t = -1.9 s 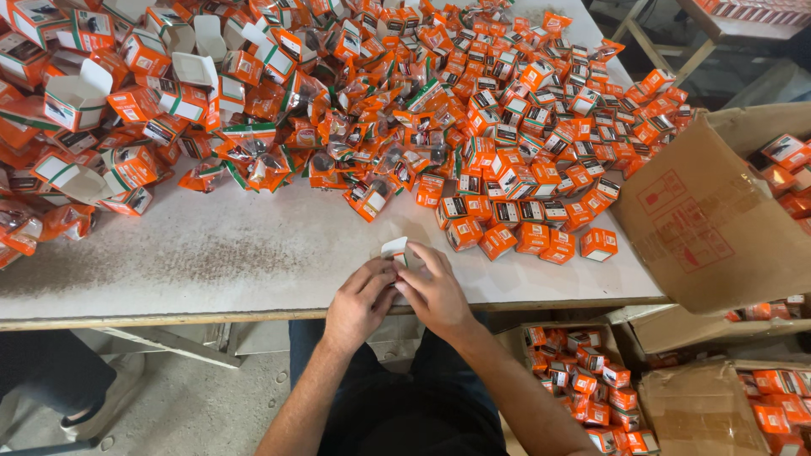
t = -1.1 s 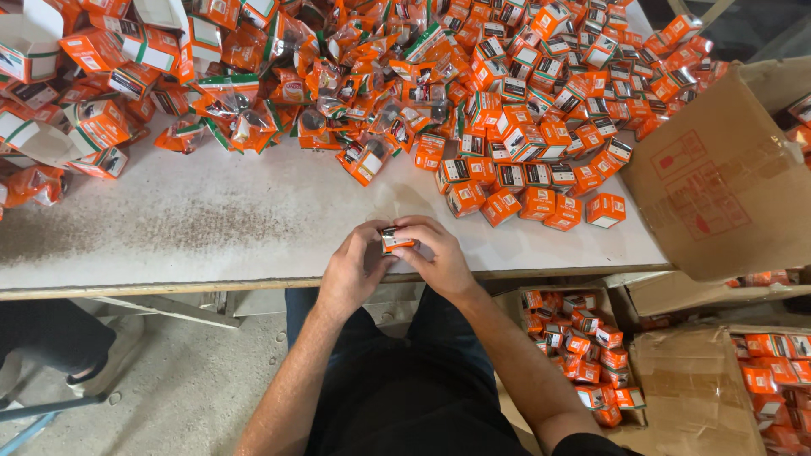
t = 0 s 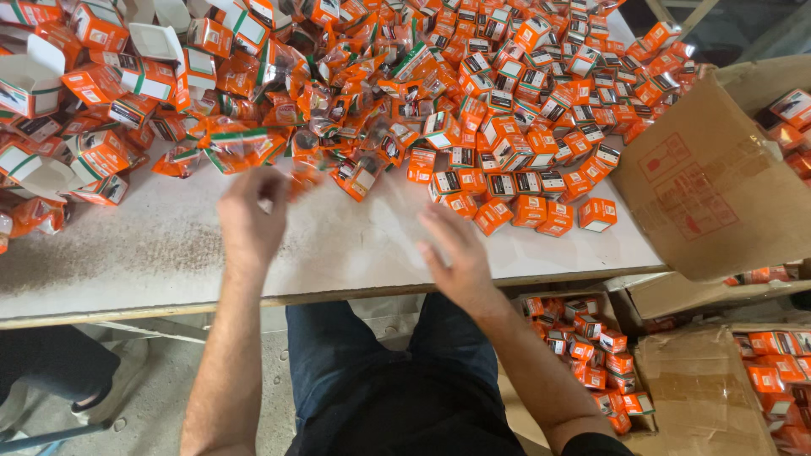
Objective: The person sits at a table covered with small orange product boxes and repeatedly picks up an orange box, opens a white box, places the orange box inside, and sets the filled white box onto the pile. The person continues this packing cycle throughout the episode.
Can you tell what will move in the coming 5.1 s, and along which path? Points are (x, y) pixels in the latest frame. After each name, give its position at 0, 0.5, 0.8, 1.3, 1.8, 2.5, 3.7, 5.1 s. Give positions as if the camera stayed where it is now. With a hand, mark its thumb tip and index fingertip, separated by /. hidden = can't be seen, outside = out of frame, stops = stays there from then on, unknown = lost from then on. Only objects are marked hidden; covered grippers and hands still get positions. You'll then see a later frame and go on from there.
small orange box: (195, 79) (195, 79) (195, 79) (254, 95) (390, 258) (391, 248) (389, 246) (394, 254)
orange plastic packet: (302, 182) (394, 265) (400, 264) (410, 261) (417, 259) (428, 257) (391, 256) hidden
left hand: (282, 183)/(277, 180) (365, 173)/(364, 162) (325, 111)/(323, 98) (232, 91)/(234, 89) (367, 276)/(385, 250) (395, 267)/(382, 234) (398, 269)/(386, 240) (395, 274)/(381, 258)
right hand: (421, 244)/(423, 213) (379, 271)/(391, 254) (398, 267)/(384, 248) (387, 260)/(392, 237) (411, 253)/(409, 244) (422, 272)/(423, 230) (393, 255)/(392, 239) (401, 258)/(397, 235)

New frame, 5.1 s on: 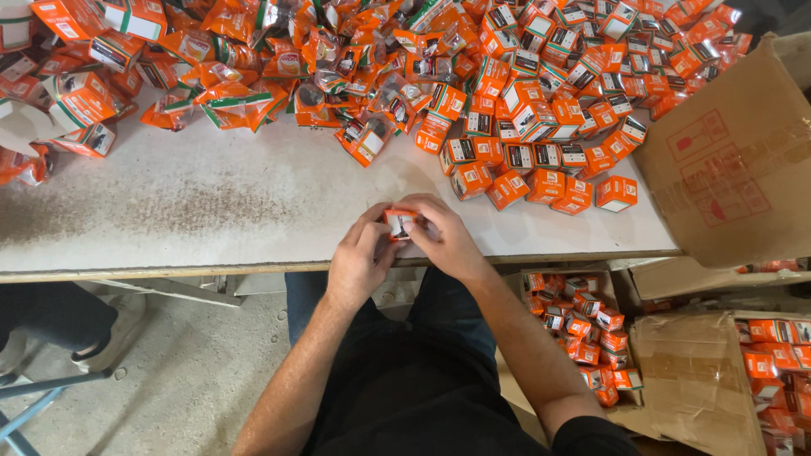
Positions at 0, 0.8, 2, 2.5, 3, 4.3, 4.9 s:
small orange box: hidden hidden (135, 14) outside outside (397, 215) (392, 215)
orange plastic packet: hidden hidden (381, 231) (394, 241) hidden (415, 229) (410, 215)
left hand: (399, 244)/(386, 228) (396, 248)/(395, 235) (331, 129)/(328, 121) outside outside (393, 238)/(388, 207) (400, 246)/(390, 194)
right hand: (407, 228)/(404, 204) (404, 248)/(397, 224) (366, 244)/(378, 225) (399, 238)/(377, 217) (397, 223)/(390, 214) (398, 230)/(405, 193) (410, 242)/(398, 215)

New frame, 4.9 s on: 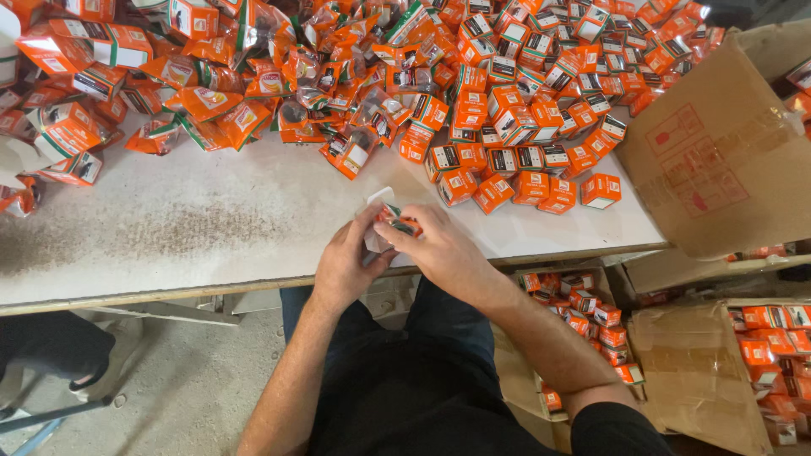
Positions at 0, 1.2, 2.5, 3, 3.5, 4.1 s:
small orange box: (381, 225) (392, 232) (387, 244) (386, 241) (384, 238) (461, 153)
orange plastic packet: (399, 224) (392, 242) hidden hidden hidden hidden
left hand: (392, 255)/(379, 204) (395, 256)/(374, 232) (383, 263)/(364, 230) (382, 262)/(364, 226) (377, 265)/(375, 256) (355, 172)/(354, 155)
right hand: (401, 251)/(387, 225) (399, 252)/(393, 229) (393, 250)/(382, 228) (391, 253)/(383, 237) (396, 262)/(381, 240) (459, 182)/(468, 156)

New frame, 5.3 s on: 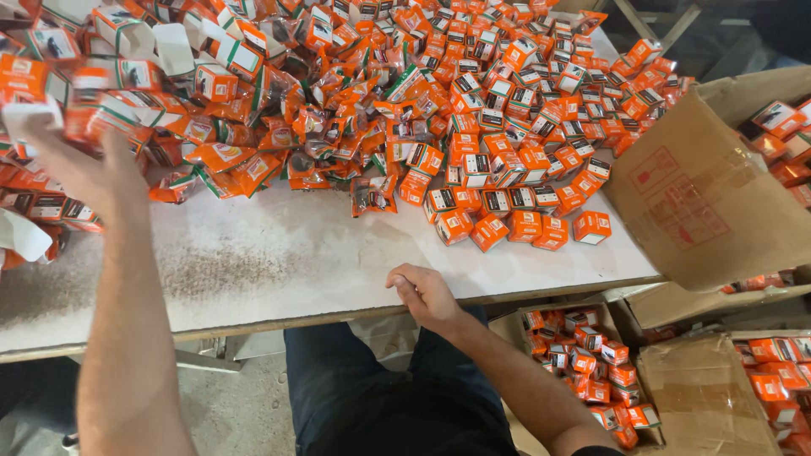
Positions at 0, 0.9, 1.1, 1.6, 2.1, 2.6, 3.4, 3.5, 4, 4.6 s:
small orange box: (34, 124) (391, 280) (394, 280) (389, 269) (386, 270) (394, 270) (398, 271) (401, 267) (395, 270) (398, 279)
orange plastic packet: hidden (417, 280) (420, 278) (430, 275) (395, 271) (394, 279) (398, 281) hidden hidden hidden
left hand: (128, 131)/(63, 88) (373, 299)/(378, 283) (381, 306)/(378, 288) (386, 299)/(382, 258) (389, 301)/(384, 247) (391, 302)/(386, 258) (391, 301)/(388, 273) (393, 299)/(393, 276) (396, 296)/(390, 278) (395, 298)/(378, 271)
right hand: (393, 278)/(388, 282) (408, 272)/(407, 261) (407, 267)/(410, 262) (415, 286)/(426, 245) (401, 297)/(391, 264) (415, 287)/(396, 266) (405, 292)/(404, 268) (407, 291)/(404, 267) (407, 288)/(398, 270) (402, 288)/(395, 272)

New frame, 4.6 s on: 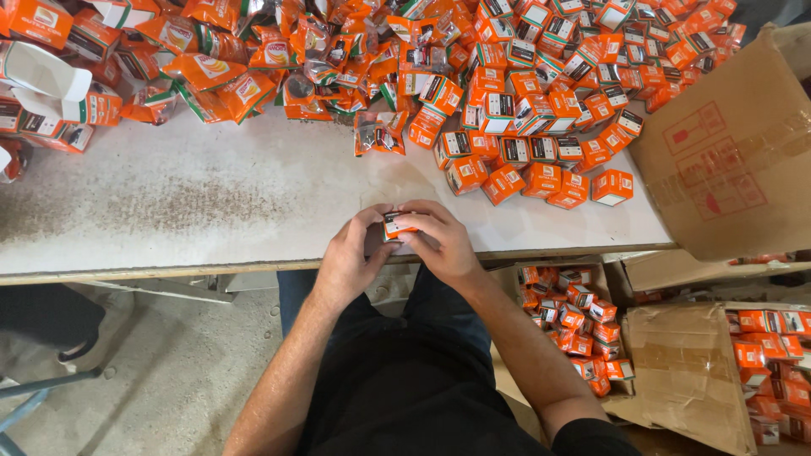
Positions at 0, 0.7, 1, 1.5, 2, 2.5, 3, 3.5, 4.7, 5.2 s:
small orange box: (399, 227) (431, 202) (465, 171) hidden hidden hidden hidden hidden hidden hidden
small orange box: (38, 72) (38, 72) (31, 74) (290, 177) (355, 211) (387, 226) (388, 223) (393, 217) stops
orange plastic packet: (379, 133) (379, 133) (379, 133) (356, 149) (410, 209) (422, 221) (419, 214) (416, 240) (394, 222) (395, 225)
left hand: (395, 246)/(379, 217) (332, 220)/(323, 190) (87, 113)/(56, 67) (291, 179)/(271, 181) (364, 236)/(360, 210) (379, 233)/(370, 225) (392, 249)/(381, 208) (395, 244)/(389, 203) (399, 245)/(388, 205) (396, 247)/(388, 214)
right hand: (403, 236)/(397, 219) (435, 213)/(436, 194) (461, 188)/(464, 175) (354, 167)/(339, 136) (405, 206)/(393, 186) (404, 213)/(416, 190) (405, 216)/(414, 190) (436, 228)/(421, 207) (403, 221)/(396, 208) (399, 233)/(402, 209)

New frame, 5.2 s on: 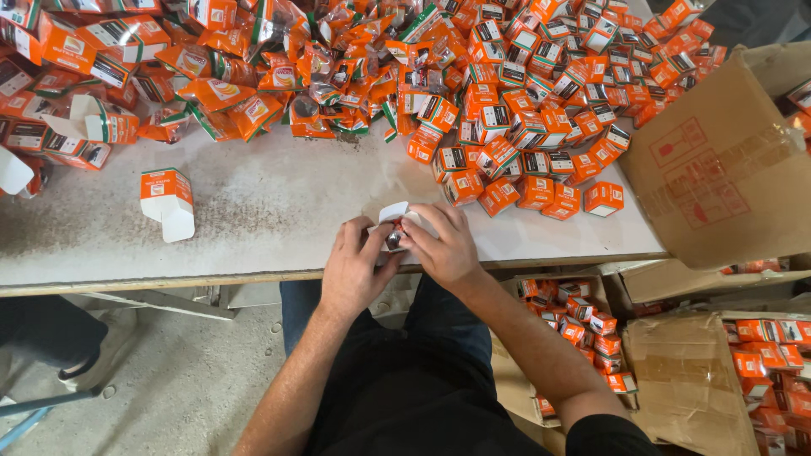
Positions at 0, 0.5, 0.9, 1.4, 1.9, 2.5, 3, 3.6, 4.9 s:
small orange box: (166, 199) (166, 199) (166, 199) (166, 199) (166, 199) (169, 198) (273, 214) (325, 228) (380, 230)
orange plastic packet: hidden hidden hidden hidden hidden hidden (384, 187) (364, 242) (416, 226)
left hand: (397, 260)/(389, 227) (393, 258)/(395, 237) (393, 259)/(385, 240) (398, 259)/(376, 233) (392, 261)/(390, 250) (212, 222)/(201, 189) (270, 229)/(260, 214) (313, 226)/(311, 205) (362, 230)/(354, 216)
right hand: (399, 245)/(402, 222) (401, 247)/(411, 214) (403, 242)/(405, 219) (404, 252)/(395, 237) (404, 261)/(392, 240) (353, 162)/(343, 144) (385, 167)/(395, 161) (356, 269)/(358, 220) (400, 222)/(412, 203)

